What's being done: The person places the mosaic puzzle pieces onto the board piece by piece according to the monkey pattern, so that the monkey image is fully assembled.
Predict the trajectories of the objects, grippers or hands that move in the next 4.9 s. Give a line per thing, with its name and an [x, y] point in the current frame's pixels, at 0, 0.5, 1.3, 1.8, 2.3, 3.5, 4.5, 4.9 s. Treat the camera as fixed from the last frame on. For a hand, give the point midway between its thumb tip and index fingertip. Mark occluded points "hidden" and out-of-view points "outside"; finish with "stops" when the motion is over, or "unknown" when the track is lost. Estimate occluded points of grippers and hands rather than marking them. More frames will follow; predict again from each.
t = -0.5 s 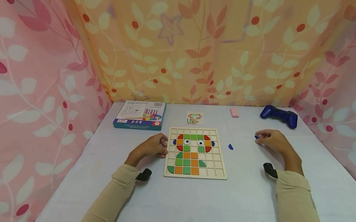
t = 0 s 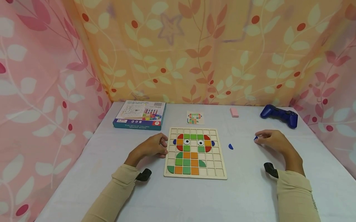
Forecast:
blue semicircle puzzle piece: [256, 138] [256, 136] [236, 133] [216, 134] [192, 147] [170, 160] stops
right hand: [256, 138] [255, 138] [235, 134] [214, 136] [189, 150] [167, 162] [182, 154] [204, 151]

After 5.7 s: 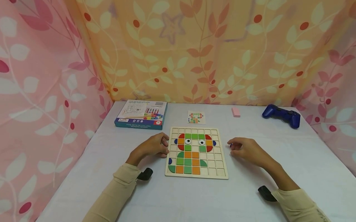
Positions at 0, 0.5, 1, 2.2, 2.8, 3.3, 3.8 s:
blue semicircle puzzle piece: [231, 146] [230, 143] [228, 142] [216, 143] [198, 148] [183, 152] hidden
right hand: [229, 150] [231, 147] [228, 143] [215, 146] [195, 151] [179, 154] unknown

